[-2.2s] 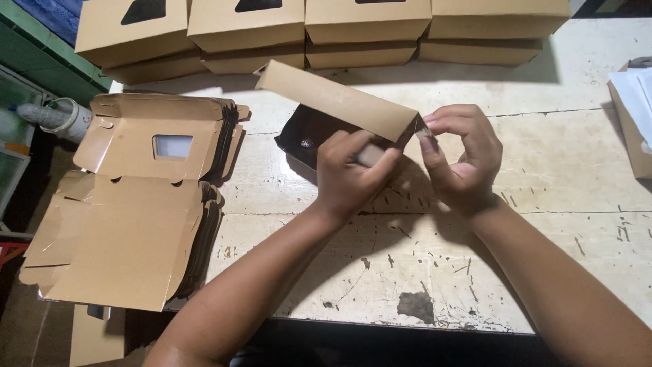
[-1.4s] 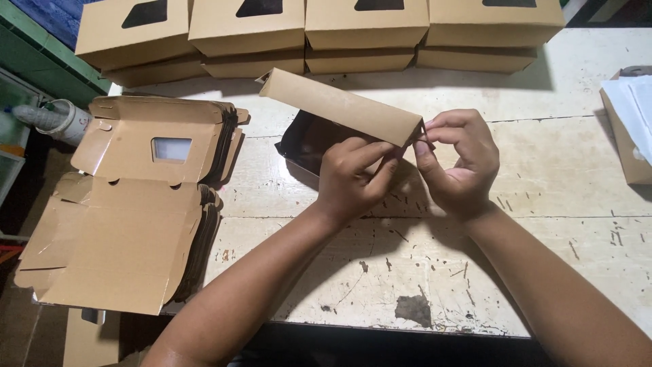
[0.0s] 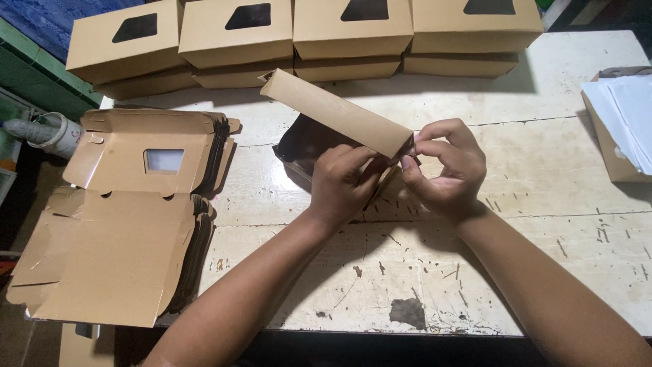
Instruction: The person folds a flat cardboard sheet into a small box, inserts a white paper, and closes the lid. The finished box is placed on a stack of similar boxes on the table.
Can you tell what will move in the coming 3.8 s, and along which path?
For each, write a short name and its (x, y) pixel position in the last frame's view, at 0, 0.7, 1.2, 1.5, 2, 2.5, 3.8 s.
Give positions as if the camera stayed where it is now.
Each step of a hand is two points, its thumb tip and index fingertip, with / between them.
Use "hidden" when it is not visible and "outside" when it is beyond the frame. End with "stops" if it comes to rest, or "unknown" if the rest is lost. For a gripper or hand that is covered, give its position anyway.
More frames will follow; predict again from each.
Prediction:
brown cardboard box with window: (339, 138) (338, 141) (334, 143) (333, 142) (327, 145) (329, 143) (406, 139)
left hand: (386, 158)/(385, 156) (388, 158)/(382, 159) (383, 159)/(384, 159) (379, 157)/(374, 168) (371, 154)/(378, 163) (384, 160)/(392, 156) (341, 128)/(336, 109)
right hand: (405, 155)/(412, 155) (407, 154)/(414, 154) (407, 148)/(414, 148) (403, 150)/(410, 149) (401, 155)/(403, 147) (394, 156)/(405, 146) (478, 91)/(514, 63)

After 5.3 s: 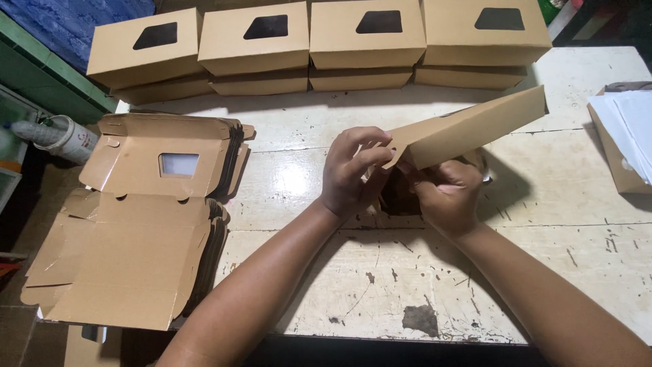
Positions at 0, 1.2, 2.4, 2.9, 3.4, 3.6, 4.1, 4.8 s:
brown cardboard box with window: (438, 153) (438, 153) (440, 150) (440, 149) (442, 144) (442, 140) (408, 136) (419, 142)
left hand: (392, 158)/(393, 155) (390, 158)/(395, 152) (403, 165)/(405, 160) (406, 168)/(406, 160) (409, 168)/(407, 141) (399, 167)/(398, 117) (346, 123)/(332, 86) (369, 148)/(350, 95)
right hand: (410, 164)/(412, 176) (418, 170)/(410, 177) (412, 161)/(412, 158) (415, 165)/(413, 164) (421, 162)/(432, 166) (422, 154)/(438, 164) (534, 99)/(532, 78) (437, 157)/(433, 101)

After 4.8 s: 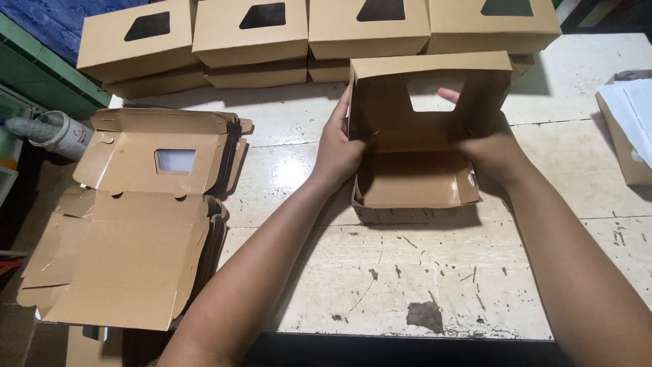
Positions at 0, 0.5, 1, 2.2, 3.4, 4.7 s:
brown cardboard box with window: (423, 135) (419, 135) (419, 133) (383, 150) (390, 147) (390, 145)
white paper sheet: hidden hidden hidden hidden (639, 10) (403, 184)
left hand: (371, 141)/(351, 86) (361, 138)/(358, 90) (363, 133)/(371, 115) (343, 136)/(341, 118) (349, 143)/(357, 116) (347, 142)/(354, 113)
right hand: (441, 149)/(438, 91) (438, 128)/(443, 118) (452, 119)/(443, 104) outside (646, 67)/(632, 84) (463, 161)/(467, 149)

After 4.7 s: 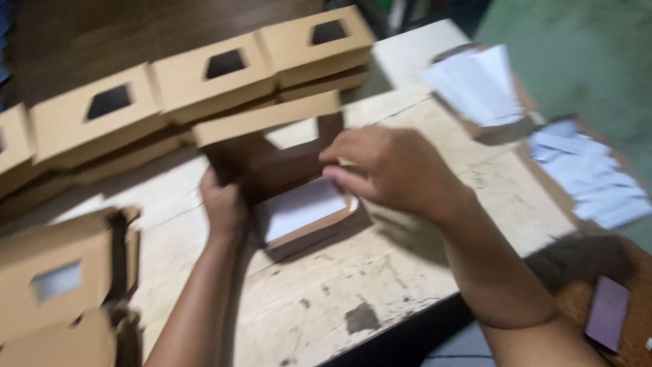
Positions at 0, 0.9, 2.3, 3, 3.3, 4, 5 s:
brown cardboard box with window: (285, 175) (255, 176) (300, 169) (296, 171) (300, 164) (289, 156) (291, 153)
white paper sheet: (301, 207) (301, 207) (301, 207) (300, 202) (303, 196) (295, 177) hidden
small white paper packet: hidden (542, 148) (296, 218) (294, 214) (297, 209) hidden hidden
left hand: (245, 188)/(241, 160) (228, 175)/(220, 166) (246, 185)/(254, 156) (225, 190)/(210, 147) (239, 165)/(230, 142) (263, 171)/(244, 152) (280, 189)/(253, 151)
right hand: (330, 176)/(331, 164) (560, 134)/(547, 137) (324, 154)/(323, 145) (325, 133)/(327, 110) (333, 123)/(330, 110) (343, 163)/(315, 107) (342, 161)/(319, 124)

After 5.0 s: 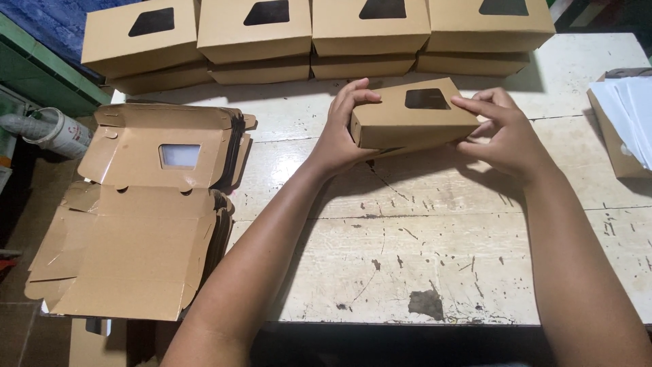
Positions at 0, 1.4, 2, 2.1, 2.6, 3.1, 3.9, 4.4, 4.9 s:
brown cardboard box with window: (413, 117) (452, 126) (453, 124) (452, 124) (450, 125) (430, 129) (403, 137) (401, 142) (399, 143)
left hand: (391, 147)/(380, 101) (392, 155)/(397, 99) (391, 155)/(395, 97) (391, 157)/(395, 98) (392, 151)/(399, 103) (382, 124)/(383, 87) (353, 132)/(370, 86) (360, 129)/(369, 108) (359, 126)/(365, 107)
right hand: (457, 145)/(451, 99) (413, 165)/(413, 116) (412, 167)/(413, 117) (411, 174)/(413, 117) (415, 167)/(404, 125) (386, 180)/(379, 138) (441, 122)/(445, 91) (441, 123)/(447, 101) (439, 128)/(444, 103)

